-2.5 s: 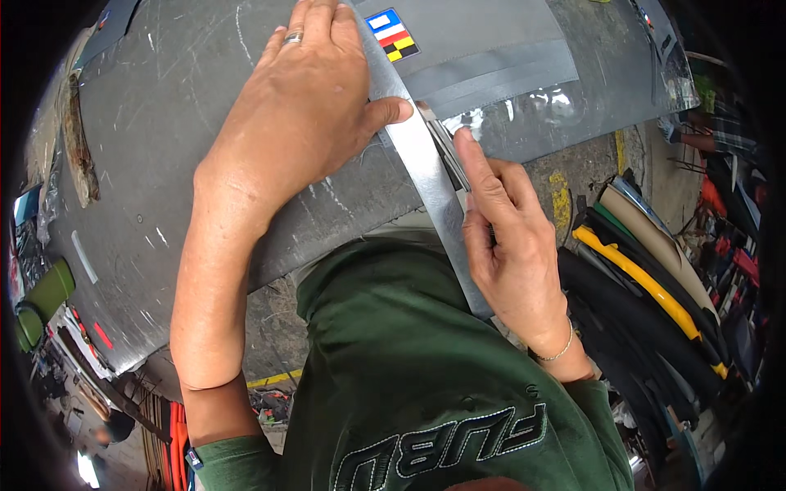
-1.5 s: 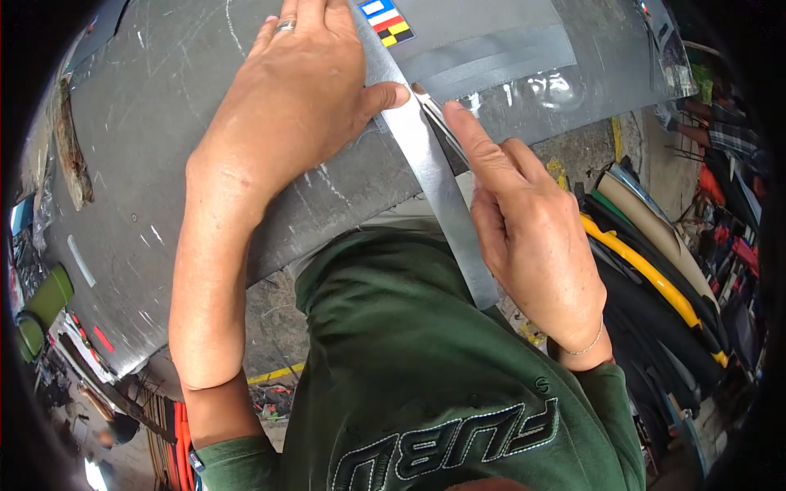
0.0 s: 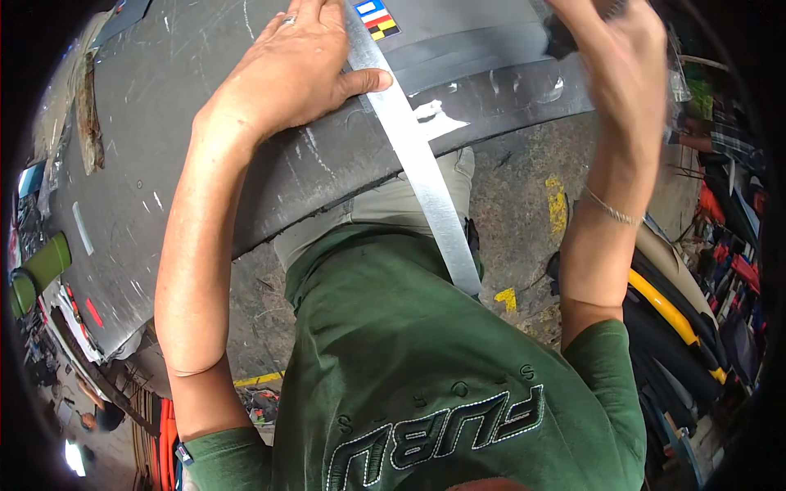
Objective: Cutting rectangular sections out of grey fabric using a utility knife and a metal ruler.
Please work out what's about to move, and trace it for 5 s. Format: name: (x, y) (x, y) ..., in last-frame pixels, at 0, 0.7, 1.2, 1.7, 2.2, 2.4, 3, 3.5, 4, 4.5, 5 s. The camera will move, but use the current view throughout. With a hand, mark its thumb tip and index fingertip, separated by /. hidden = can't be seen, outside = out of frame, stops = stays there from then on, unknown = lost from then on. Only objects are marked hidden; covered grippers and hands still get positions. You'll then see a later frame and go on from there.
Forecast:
metal ruler: (402, 129) (401, 132) (401, 132) (401, 132) (393, 131) (397, 132) (403, 132) (391, 120) (373, 100) (368, 85) (617, 116)
utility knife: (577, 27) hidden hidden hidden hidden hidden hidden (619, 88) (503, 182) (456, 211) (580, 256)
grey fabric piece with flag patch: (457, 34) (457, 34) (457, 34) (457, 34) (457, 34) (457, 34) (457, 34) (457, 34) (460, 24) outside (367, 24)
left hand: (424, 76)/outside (386, 80)/outside unknown
right hand: outside outside outside outside outside outside outside (665, 125)/(655, 86) (484, 189)/(497, 196) (446, 214)/(445, 196) (578, 237)/(573, 240)

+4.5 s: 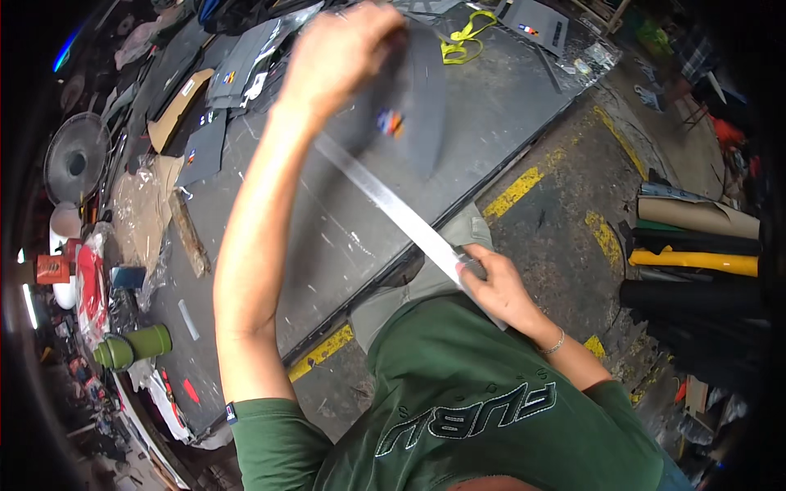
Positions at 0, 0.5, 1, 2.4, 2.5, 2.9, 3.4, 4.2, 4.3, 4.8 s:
metal ruler: (383, 199) (561, 129) (445, 164) (381, 203) (381, 202) (383, 204) (384, 205) (381, 203) (382, 202) (373, 196)
utility knife: (472, 264) (602, 260) (525, 258) (444, 266) (444, 266) (444, 264) (446, 262) stops
grey fabric piece with flag patch: (399, 104) (369, 160) (412, 166) (419, 160) stops
left hand: (399, 44)/(397, 26) (291, 171)/(254, 157) (392, 209)/(351, 170) (377, 203)/(332, 161) (379, 204)/(332, 160) (377, 203)/(333, 159) (375, 202)/(336, 156) (372, 205)/(331, 160) (379, 204)/(332, 161) (382, 206)/(334, 163)
right hand: (463, 267)/(462, 257) (592, 246)/(592, 251) (494, 248)/(496, 239) (453, 272)/(432, 223) stops

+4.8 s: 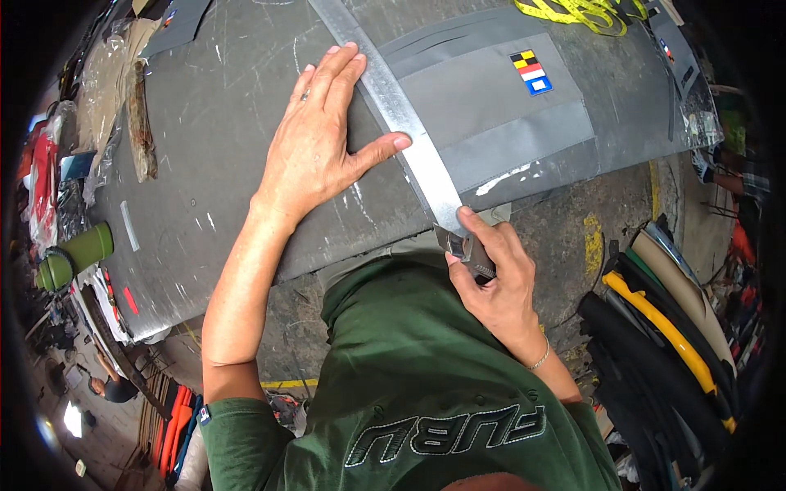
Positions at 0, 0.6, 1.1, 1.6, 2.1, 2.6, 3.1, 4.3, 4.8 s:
metal ruler: (404, 126) (406, 130) (410, 131) (410, 130) (405, 125) (407, 129) (412, 136) (414, 138) (418, 150)
utility knife: (469, 252) (470, 254) (472, 252) (471, 251) (471, 250) (468, 252) (467, 252) (471, 252) (539, 203)
left hand: (412, 146)/(363, 61) (412, 147)/(364, 60) (384, 116)/(367, 59) (339, 101)/(354, 50) (404, 131)/(373, 64) (403, 140)/(381, 72) (403, 142)/(383, 70) (403, 146)/(387, 69) (410, 146)/(386, 73)

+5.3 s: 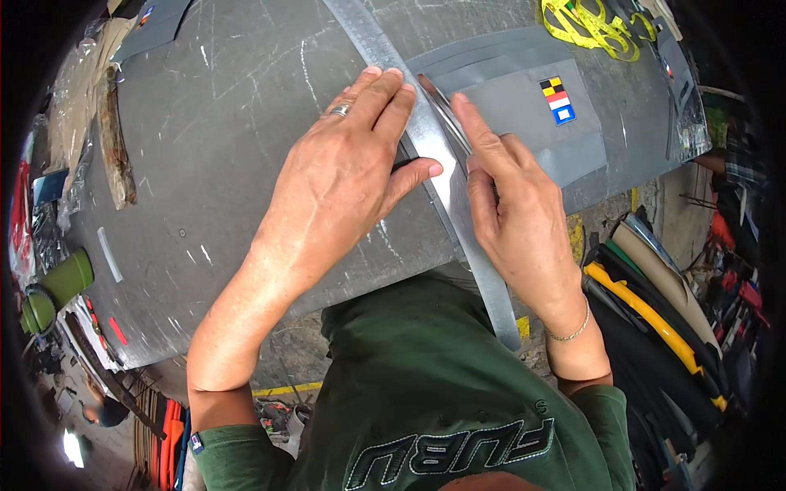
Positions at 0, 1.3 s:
right hand: (483, 171)/(464, 98) (494, 160)/(459, 96)

